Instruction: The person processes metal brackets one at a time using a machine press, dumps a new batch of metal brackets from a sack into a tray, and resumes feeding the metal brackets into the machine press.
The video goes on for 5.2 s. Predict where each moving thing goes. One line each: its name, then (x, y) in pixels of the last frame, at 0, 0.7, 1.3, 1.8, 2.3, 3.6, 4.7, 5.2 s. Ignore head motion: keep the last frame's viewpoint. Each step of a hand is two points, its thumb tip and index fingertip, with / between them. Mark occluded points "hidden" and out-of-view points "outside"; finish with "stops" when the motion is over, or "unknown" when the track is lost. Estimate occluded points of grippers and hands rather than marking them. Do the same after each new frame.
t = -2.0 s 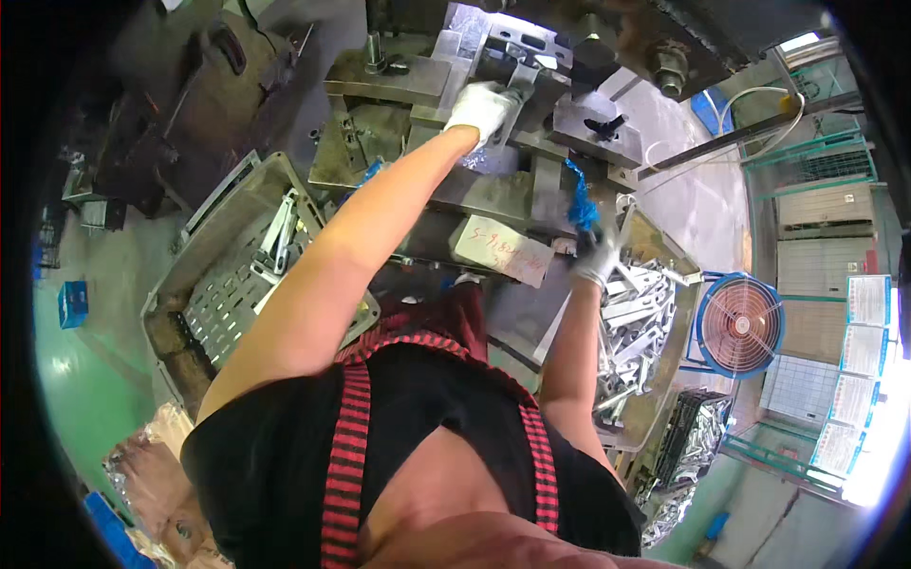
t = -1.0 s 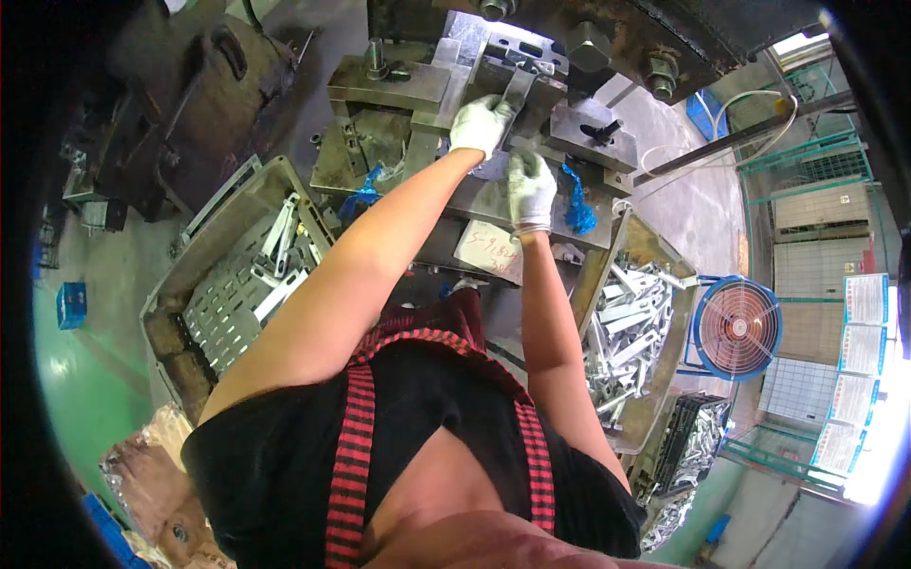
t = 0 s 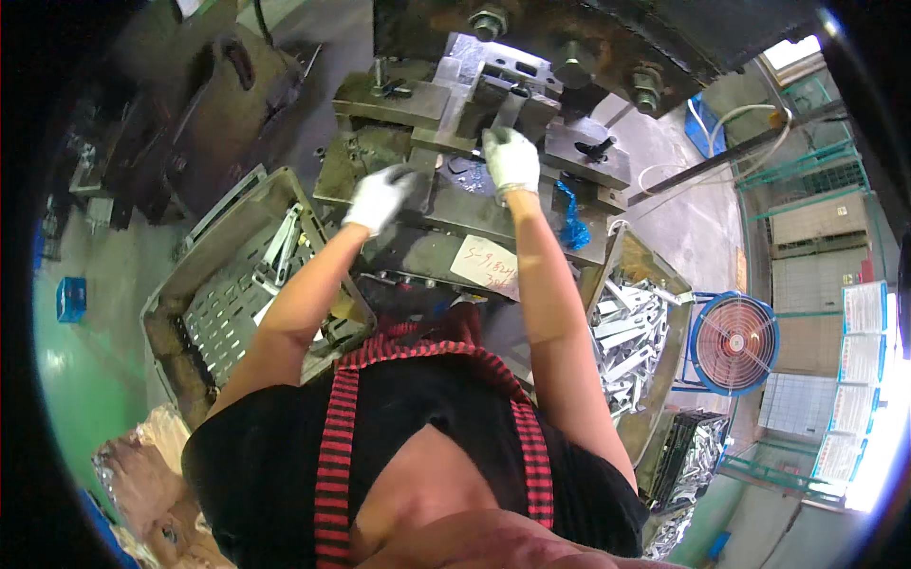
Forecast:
metal bracket: (508, 114) (522, 114) (519, 115) (518, 130) (608, 265) hidden hidden hidden
metal bracket: hidden (293, 225) (274, 270) (256, 276) (410, 165) (522, 117) (649, 272) hidden
metal bracket: hidden hidden hidden hidden hidden (297, 243) (528, 129) (504, 122)
left hand: (415, 173)/(411, 164) (280, 247)/(277, 246) (259, 275)/(256, 256) (265, 292)/(261, 286) (403, 180)/(411, 171) (288, 272)/(285, 269) (513, 139)/(502, 128) (424, 199)/(421, 184)
right hand: (497, 131)/(504, 133) (496, 125)/(500, 127) (501, 125)/(511, 128) (485, 157)/(502, 163) (606, 264)/(604, 258) (498, 128)/(508, 132) (590, 240)/(601, 231) (503, 149)/(510, 147)

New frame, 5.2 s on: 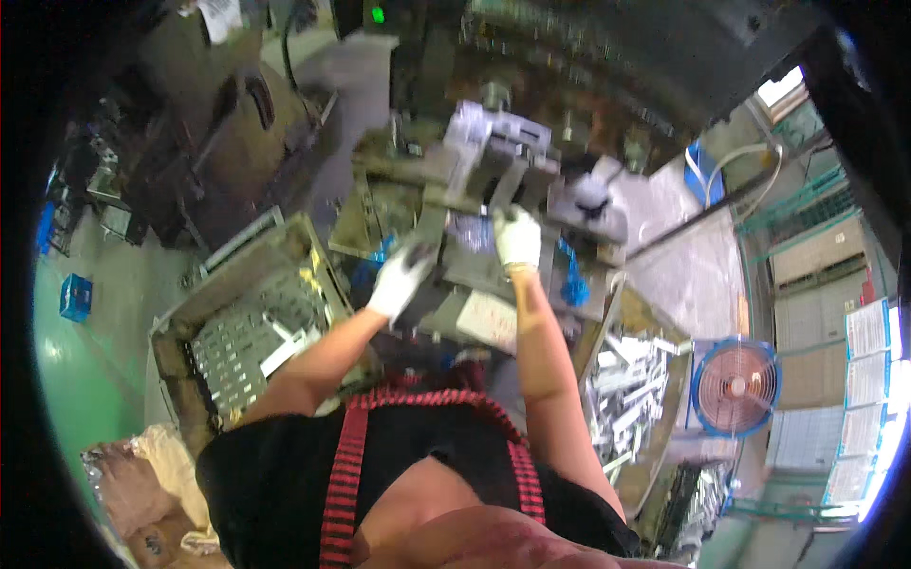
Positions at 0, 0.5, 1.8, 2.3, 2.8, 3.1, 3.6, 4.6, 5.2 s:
metal bracket: (507, 186) (514, 183) (601, 246) hidden hidden hidden hidden hidden hidden
metal bracket: hidden (311, 345) (430, 200) (519, 270) (518, 184) (508, 189) (523, 182) (525, 187) hidden
metal bracket: hidden hidden hidden (306, 333) (306, 333) (306, 333) (306, 337) (460, 195) (507, 192)
left hand: (431, 259)/(429, 244) (300, 369)/(287, 348) (381, 200)/(399, 199) (496, 282)/(502, 282) (517, 197)/(506, 193) (436, 245)/(430, 230) (294, 358)/(290, 341) (462, 214)/(456, 207) (507, 208)/(496, 203)
right hand: (505, 213)/(512, 211) (498, 196)/(501, 202) (570, 245)/(562, 247) (521, 243)/(525, 239) (524, 260)/(533, 250) (493, 209)/(505, 208) (501, 194)/(508, 196) (490, 210)/(499, 212) (552, 273)/(554, 266)

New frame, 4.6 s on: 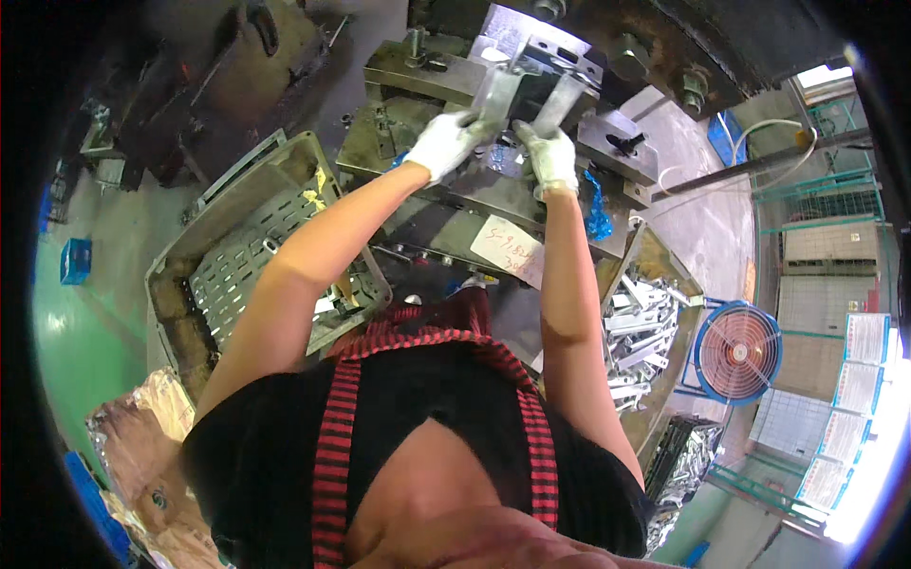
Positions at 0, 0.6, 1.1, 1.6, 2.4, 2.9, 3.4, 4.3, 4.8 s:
metal bracket: (494, 102) (542, 109) (557, 106) (549, 101) (539, 105) (566, 110) (651, 299) hidden hidden
metal bracket: (272, 248) (272, 248) (272, 248) (272, 248) (252, 254) (364, 161) (535, 101) (543, 99) (531, 106)
metal bracket: (312, 256) (312, 256) (312, 256) (312, 256) (312, 256) (312, 256) (310, 252) (308, 248) (293, 173)
left hand: (488, 127)/(480, 122) (535, 128)/(523, 122) (544, 125)/(537, 120) (368, 165)/(367, 155) (264, 268)/(257, 273) (357, 169)/(362, 160) (554, 114)/(540, 110) (314, 264)/(311, 266) (296, 165)/(304, 164)
right hand: (517, 128)/(526, 132) (576, 201)/(579, 195) (540, 145)/(546, 137) (534, 113)/(538, 122) (535, 118)/(542, 117) (521, 123)/(525, 123) (661, 293)/(654, 282) (526, 114)/(533, 120) (522, 123)/(528, 122)

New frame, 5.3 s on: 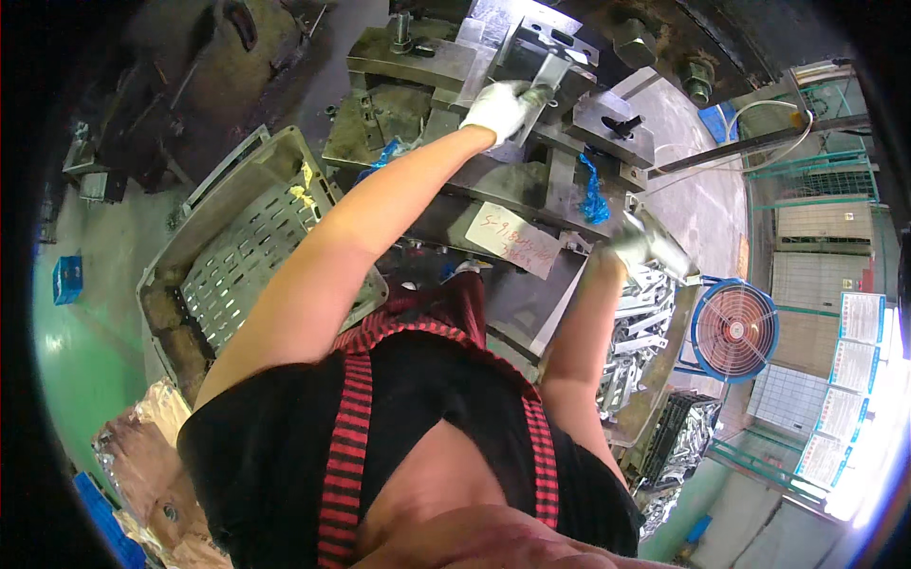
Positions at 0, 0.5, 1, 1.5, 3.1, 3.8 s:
yellow paper scrap: (327, 254) (327, 254) (327, 254) (318, 245) (570, 104) (309, 302)
left hand: (556, 97)/(539, 93) (548, 94)/(533, 91) (306, 167)/(303, 161) (294, 250)/(288, 248) (537, 110)/(532, 101) (284, 304)/(281, 297)
right hand: (639, 229)/(637, 216) (542, 132)/(542, 126) (530, 99)/(536, 100) (526, 99)/(533, 102) (569, 193)/(572, 184) (529, 90)/(534, 89)

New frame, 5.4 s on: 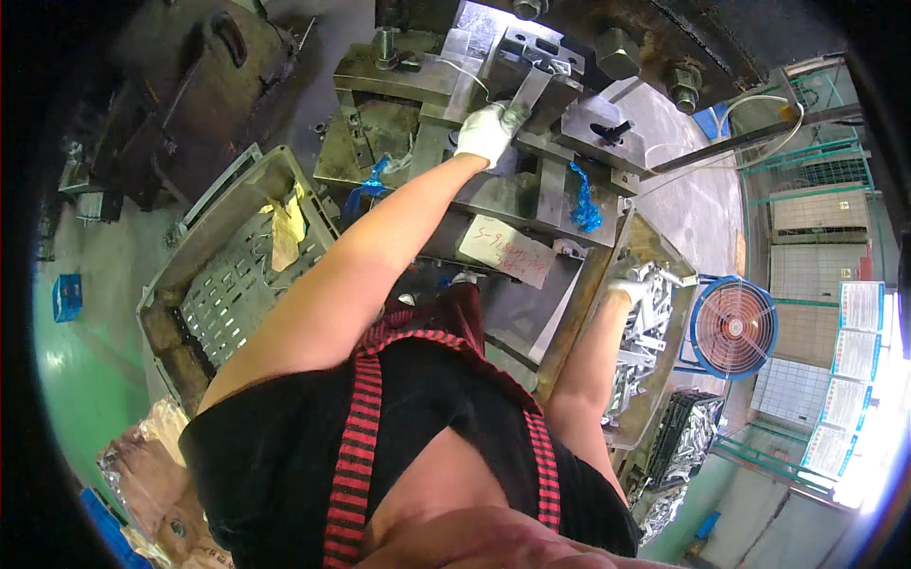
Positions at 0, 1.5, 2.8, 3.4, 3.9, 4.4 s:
metal bracket: (525, 97) (564, 87) hidden hidden hidden hidden
gray slotted plastic tray: (242, 277) (229, 304) (243, 308) (263, 378) (306, 440) (342, 481)
yellow paper sack of brackets: (165, 430) (165, 430) (165, 430) (165, 430) (165, 430) (191, 497)
left hand: (520, 112)/(505, 113) (318, 349)/(319, 335) (323, 320)/(324, 314) (330, 447)/(329, 445) (229, 495)/(224, 486) (212, 493)/(192, 478)
right hand: (649, 262)/(635, 246) (527, 95)/(550, 105) (552, 279)/(561, 259) unknown

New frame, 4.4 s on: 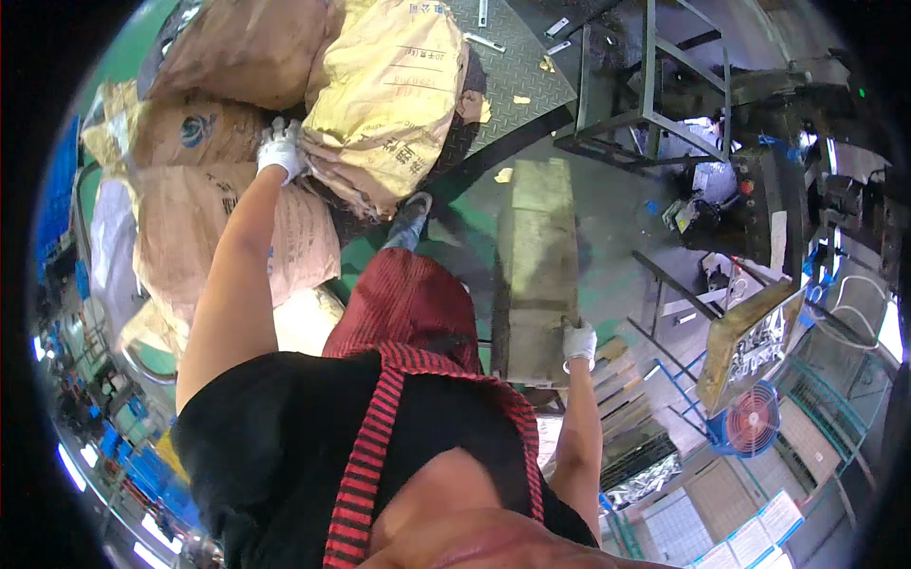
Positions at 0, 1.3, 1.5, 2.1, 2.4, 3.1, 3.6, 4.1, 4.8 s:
gray slotted plastic tray: (541, 270) (549, 223) stops
yellow paper sack of brackets: (382, 102) (518, 174) (523, 181) (488, 149) (486, 138) (487, 165) (467, 167) (467, 171) (498, 174)
left hand: (301, 158)/(295, 119) (443, 227)/(446, 230) (482, 231)/(484, 238) (396, 94)/(379, 52) (350, 109)/(330, 83) (490, 78)/(492, 57) (483, 107)/(477, 98) (496, 87)/(490, 76) (459, 101)/(450, 97)
right hand: (565, 317)/(573, 316) (420, 247)/(450, 221) (467, 243)/(476, 232) (510, 283)/(514, 286) (464, 235)/(466, 235) (451, 243)/(434, 226) (410, 212)/(423, 211) (405, 198)/(417, 202) (455, 245)/(450, 226)

